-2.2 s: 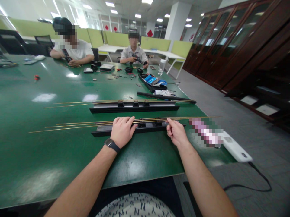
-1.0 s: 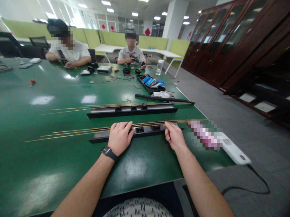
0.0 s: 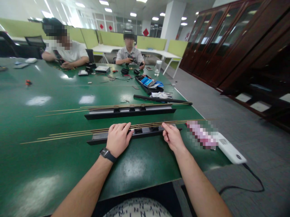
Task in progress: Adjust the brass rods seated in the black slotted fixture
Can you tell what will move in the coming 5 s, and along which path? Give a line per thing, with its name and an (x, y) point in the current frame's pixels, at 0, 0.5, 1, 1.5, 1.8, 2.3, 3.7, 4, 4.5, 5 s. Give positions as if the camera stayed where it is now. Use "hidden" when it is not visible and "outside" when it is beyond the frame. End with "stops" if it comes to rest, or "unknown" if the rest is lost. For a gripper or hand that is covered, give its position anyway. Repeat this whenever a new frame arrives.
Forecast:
long thin brass rod: (124, 130) (126, 129) (128, 128) (128, 128) (129, 128) (129, 128) stops

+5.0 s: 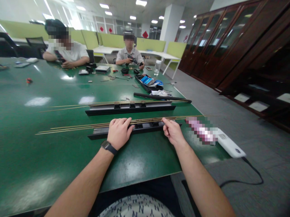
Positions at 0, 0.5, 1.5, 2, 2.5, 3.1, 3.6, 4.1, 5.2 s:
long thin brass rod: (132, 123) (134, 123) (134, 123) (136, 123) (136, 123) (137, 123) (136, 123) (137, 123) (140, 123)

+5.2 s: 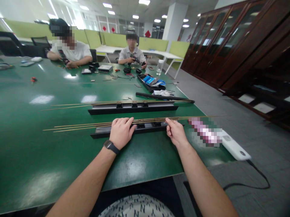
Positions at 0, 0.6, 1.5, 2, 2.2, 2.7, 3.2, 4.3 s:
long thin brass rod: (141, 122) (142, 123) (142, 122) (144, 122) (144, 122) (145, 122) (147, 121) (149, 121)

